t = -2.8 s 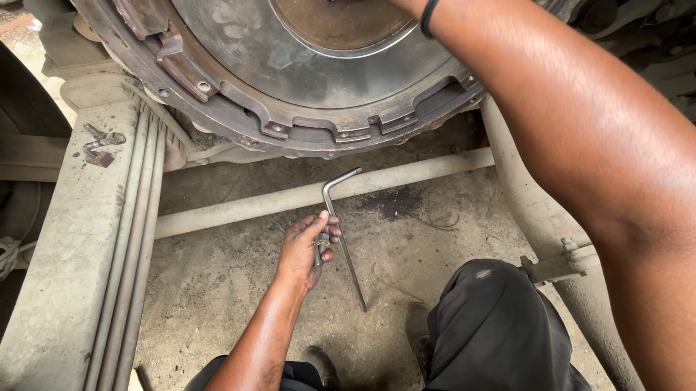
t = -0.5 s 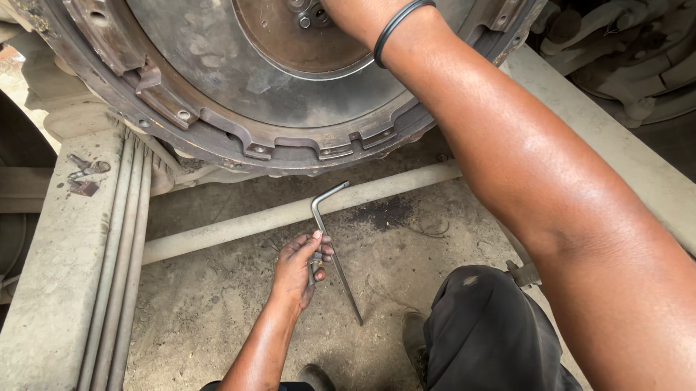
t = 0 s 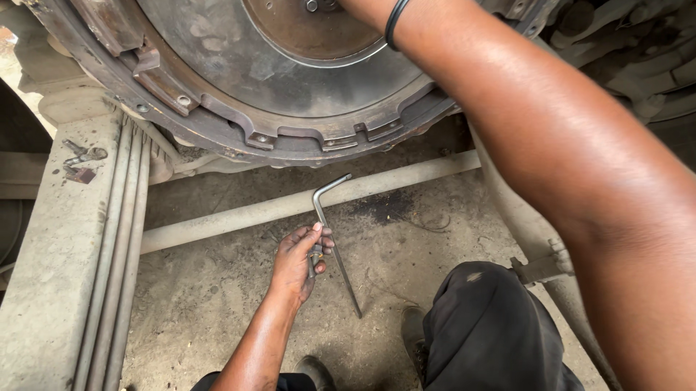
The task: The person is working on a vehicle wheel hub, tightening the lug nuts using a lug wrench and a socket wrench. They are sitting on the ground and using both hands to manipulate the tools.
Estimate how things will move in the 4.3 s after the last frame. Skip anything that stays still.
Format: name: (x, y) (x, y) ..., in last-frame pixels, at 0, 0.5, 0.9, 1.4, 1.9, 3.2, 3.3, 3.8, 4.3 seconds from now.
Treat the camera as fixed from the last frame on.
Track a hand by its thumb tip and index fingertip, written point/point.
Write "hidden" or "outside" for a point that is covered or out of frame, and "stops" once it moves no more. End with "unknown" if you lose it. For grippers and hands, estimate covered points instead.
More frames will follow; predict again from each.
steel hex-head bolt: (311, 264) (305, 264) (289, 261) (335, 109) (342, 27) (335, 18) (336, 15) (336, 20) (337, 14)
steel hex-head bolt: (318, 251) (316, 257) (308, 257) (300, 257) (302, 260) (311, 263) stops
left hand: (318, 227)/(326, 234) (300, 218)/(322, 234) (255, 216)/(300, 221) (268, 221)/(302, 232) (277, 222)/(307, 234) (296, 223)/(319, 238) stops

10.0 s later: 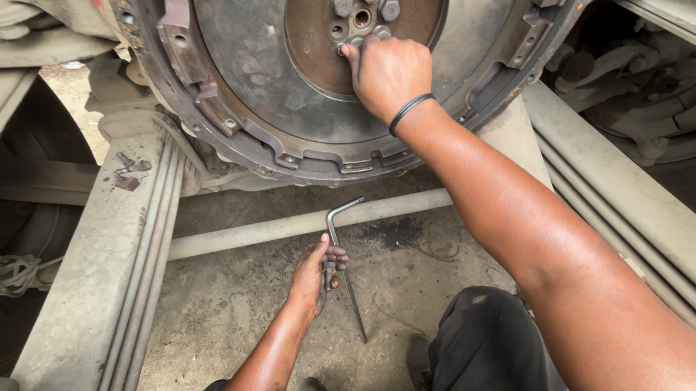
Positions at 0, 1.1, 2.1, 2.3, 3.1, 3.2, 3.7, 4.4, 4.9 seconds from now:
steel hex-head bolt: (328, 275) (327, 277) (325, 277) (325, 276) (324, 277) (324, 275) (325, 275) (350, 236) (337, 39)
left hand: (324, 238)/(339, 254) (323, 238)/(338, 255) (321, 238)/(336, 254) (321, 239)/(336, 255) (322, 239)/(337, 255) (322, 239)/(335, 256) (328, 262)/(332, 259) (345, 240)/(348, 233) (344, 50)/(334, 21)
right hand: (346, 55)/(373, 60) (356, 63)/(361, 43) (351, 61)/(359, 44) (350, 63)/(365, 45) (349, 61)/(360, 52) (348, 61)/(364, 53) (351, 52)/(357, 37) (369, 155)/(371, 149) (367, 156)/(371, 152)

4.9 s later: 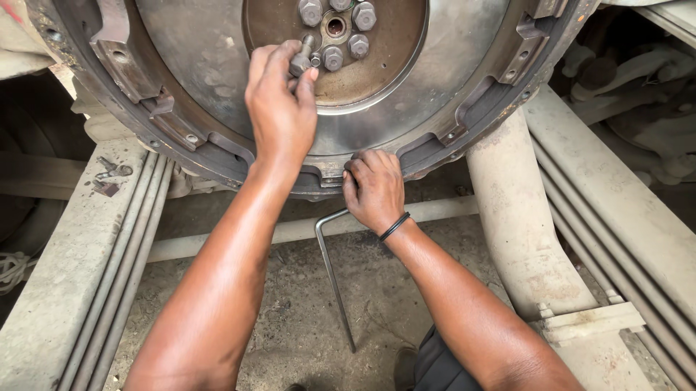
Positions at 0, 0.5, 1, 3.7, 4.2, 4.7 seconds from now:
right hand: (347, 174)/(350, 170) (345, 175)/(349, 171) (344, 175)/(348, 172) (351, 180)/(355, 172) (342, 183)/(346, 175) (357, 186)/(358, 178)

